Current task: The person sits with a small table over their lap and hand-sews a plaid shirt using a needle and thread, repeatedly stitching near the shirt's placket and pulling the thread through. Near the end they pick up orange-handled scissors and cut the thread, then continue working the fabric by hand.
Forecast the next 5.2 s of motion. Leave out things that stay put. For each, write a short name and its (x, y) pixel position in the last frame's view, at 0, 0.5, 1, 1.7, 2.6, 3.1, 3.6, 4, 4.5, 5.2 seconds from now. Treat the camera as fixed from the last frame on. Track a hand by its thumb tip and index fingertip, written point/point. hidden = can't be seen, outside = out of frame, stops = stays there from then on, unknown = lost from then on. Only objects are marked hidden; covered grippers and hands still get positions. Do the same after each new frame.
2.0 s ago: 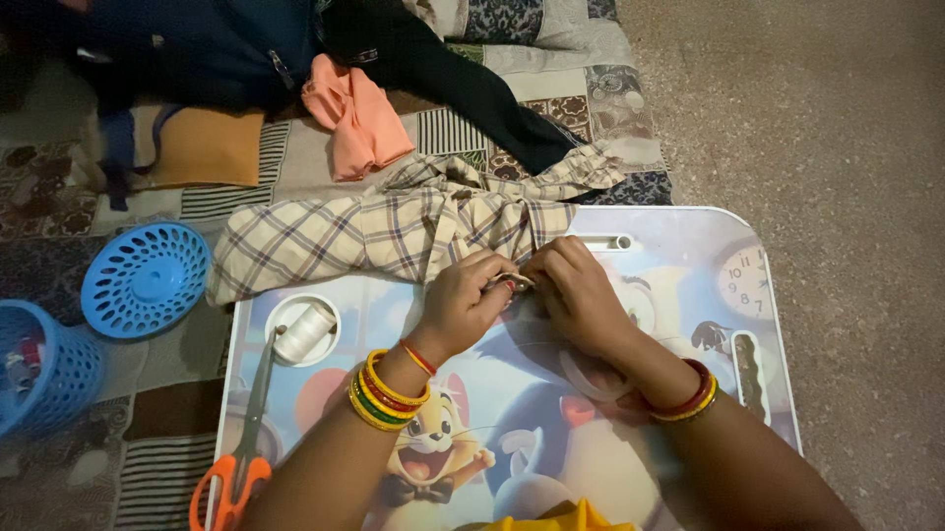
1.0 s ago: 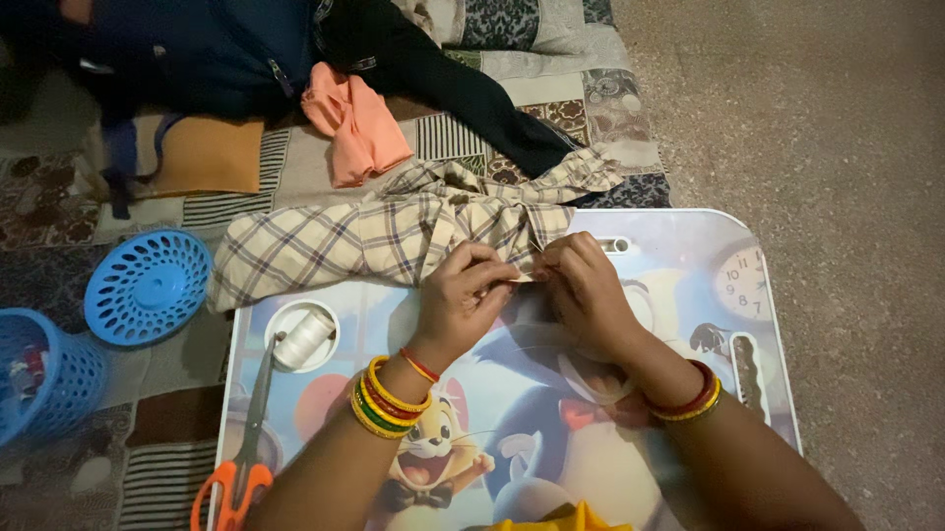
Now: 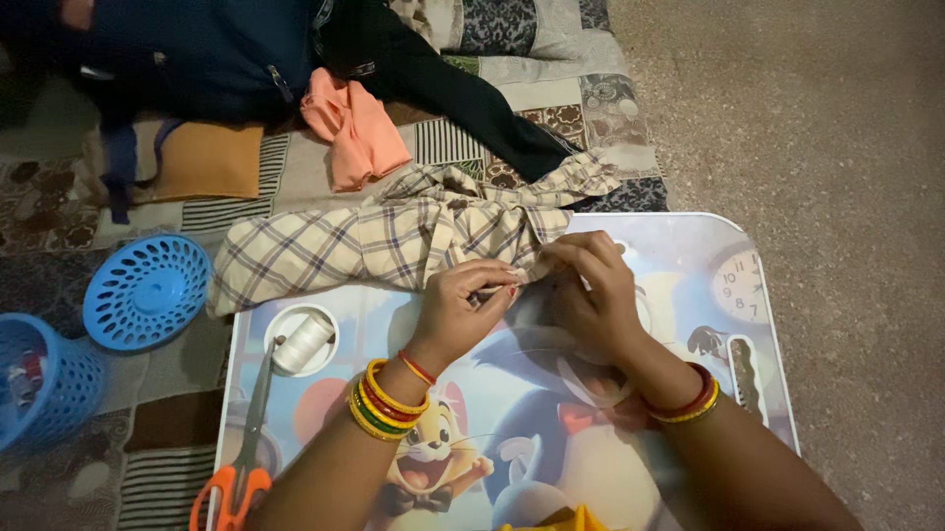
needle with white thread: (537, 261) (528, 267) (520, 269) (521, 270) (521, 274) (521, 278) (519, 277) (514, 280) (542, 270) (549, 253)
left hand: (513, 287)/(515, 278) (505, 281)/(503, 269) (502, 278)/(498, 265) (500, 277)/(498, 265) (504, 284)/(503, 273) (508, 286)/(504, 271) (509, 287)/(497, 265) (509, 293)/(497, 266) (517, 293)/(504, 273) (491, 275)/(497, 259)
right hand: (563, 272)/(548, 247) (544, 285)/(538, 270) (528, 317)/(527, 270) (531, 312)/(525, 268) (546, 293)/(531, 272) (534, 290)/(531, 277) (529, 293)/(527, 268) (529, 303)/(518, 279) (549, 289)/(547, 278) (560, 268)/(561, 257)

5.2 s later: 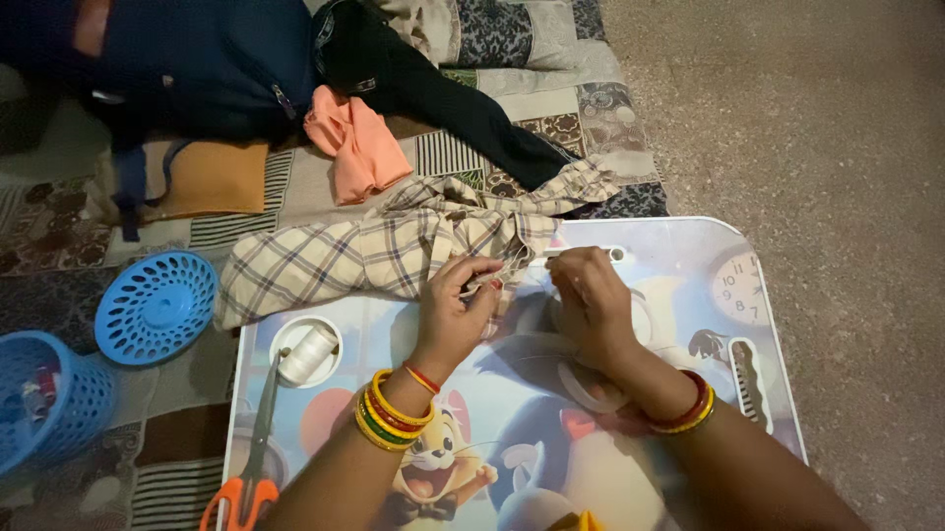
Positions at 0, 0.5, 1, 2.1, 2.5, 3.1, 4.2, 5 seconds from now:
needle with white thread: (546, 261) (531, 267) (525, 269) (528, 276) (553, 261) (645, 221) (525, 271) (597, 230)
left hand: (490, 284)/(496, 268) (497, 287)/(501, 270) (498, 286)/(502, 269) (510, 294)/(516, 286) (507, 294)/(509, 279) (494, 284)/(492, 271) stops
right hand: (558, 275)/(557, 264) (553, 289)/(539, 269) (547, 297)/(535, 267) (539, 279)/(526, 269) (565, 255)/(561, 249) (662, 212)/(661, 209) (533, 281)/(529, 266) (599, 232)/(603, 235)

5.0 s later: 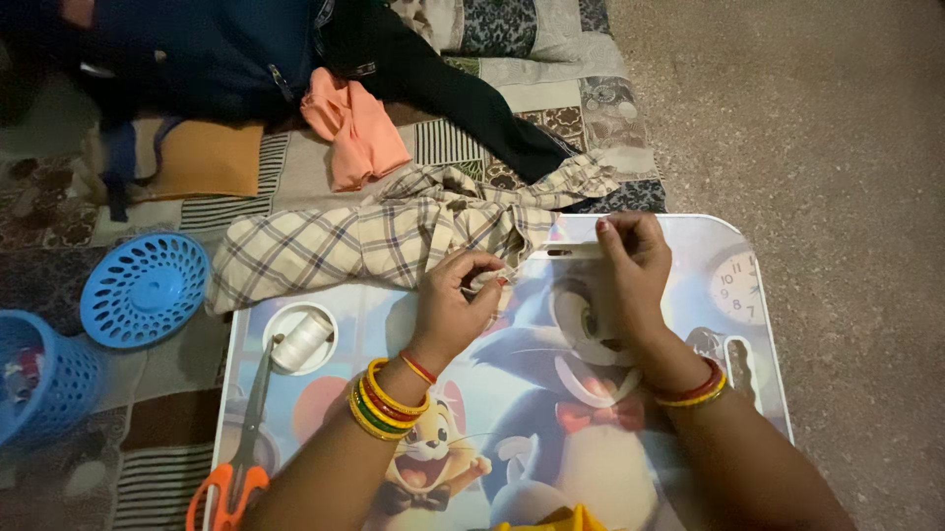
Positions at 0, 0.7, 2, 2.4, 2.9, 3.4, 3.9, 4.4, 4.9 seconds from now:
needle with white thread: (600, 224) (528, 260) (537, 259) (577, 236) (605, 224) (519, 275) (530, 276) (548, 267) (532, 292)
right hand: (602, 226)/(605, 229) (540, 272)/(531, 254) (549, 271)/(543, 258) (587, 240)/(585, 238) (607, 229)/(608, 222) (525, 308)/(525, 272) (538, 285)/(539, 279) (553, 271)/(553, 275) (536, 299)/(539, 302)

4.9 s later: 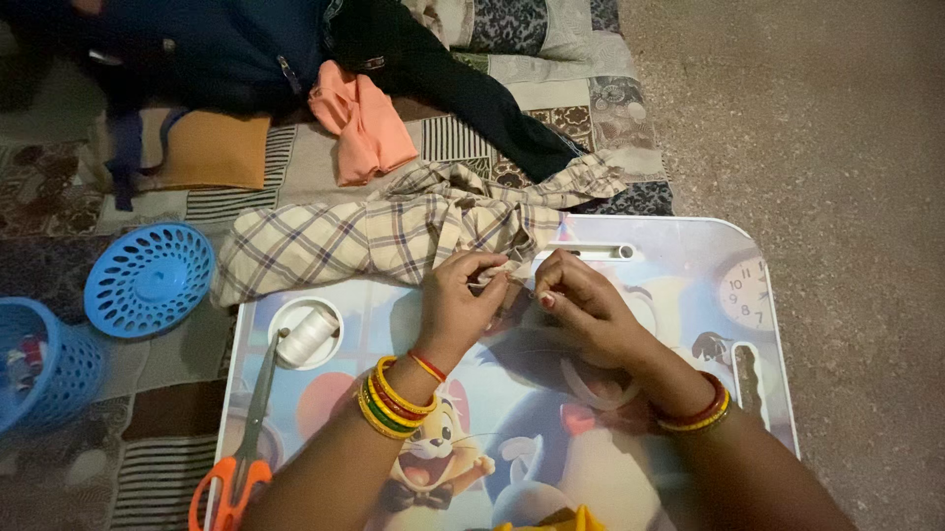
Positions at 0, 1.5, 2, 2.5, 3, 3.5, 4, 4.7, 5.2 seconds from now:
needle with white thread: (540, 292) (523, 272) stops
right hand: (545, 299)/(547, 302) (536, 290)/(529, 274) stops

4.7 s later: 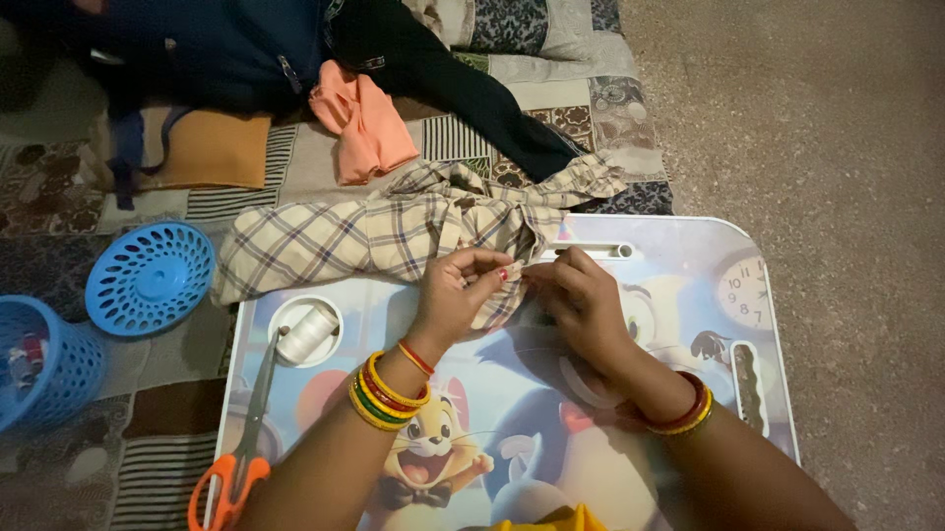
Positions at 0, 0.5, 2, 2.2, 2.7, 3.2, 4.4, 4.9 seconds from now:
needle with white thread: (521, 271) (523, 272) (522, 284) (522, 285) (597, 261) (560, 252) (588, 236) (525, 277)
left hand: (504, 275)/(509, 261) (504, 277)/(509, 264) (523, 289)/(517, 247) (516, 292)/(519, 251) (517, 284)/(514, 250) stops
right hand: (544, 292)/(530, 270) (537, 288)/(533, 274) (530, 291)/(532, 278) (529, 290)/(532, 278) (632, 226)/(628, 227) (582, 261)/(580, 248) (591, 245)/(592, 233) (543, 286)/(540, 266)

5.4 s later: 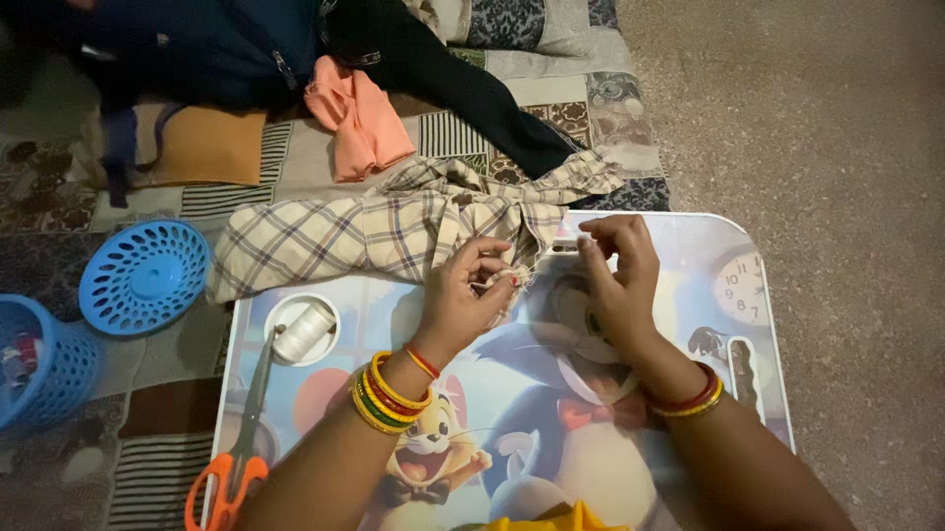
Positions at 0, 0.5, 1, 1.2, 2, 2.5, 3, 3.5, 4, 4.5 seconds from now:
needle with white thread: (580, 233) (525, 272) (592, 234) (591, 230) (523, 271) (525, 270) (554, 249) stops
left hand: (511, 279)/(506, 248) (510, 282)/(507, 252) (508, 280)/(505, 248) (508, 279)/(505, 248) (506, 278)/(503, 248) (507, 278)/(505, 248) (508, 277)/(506, 249) (510, 278)/(509, 254) (514, 282)/(512, 263) (507, 280)/(515, 267)
right hand: (584, 241)/(586, 234) (537, 286)/(531, 266) (595, 235)/(598, 237) (596, 230)/(598, 231) (532, 298)/(531, 264) (536, 293)/(533, 264) (566, 257)/(562, 247) stops

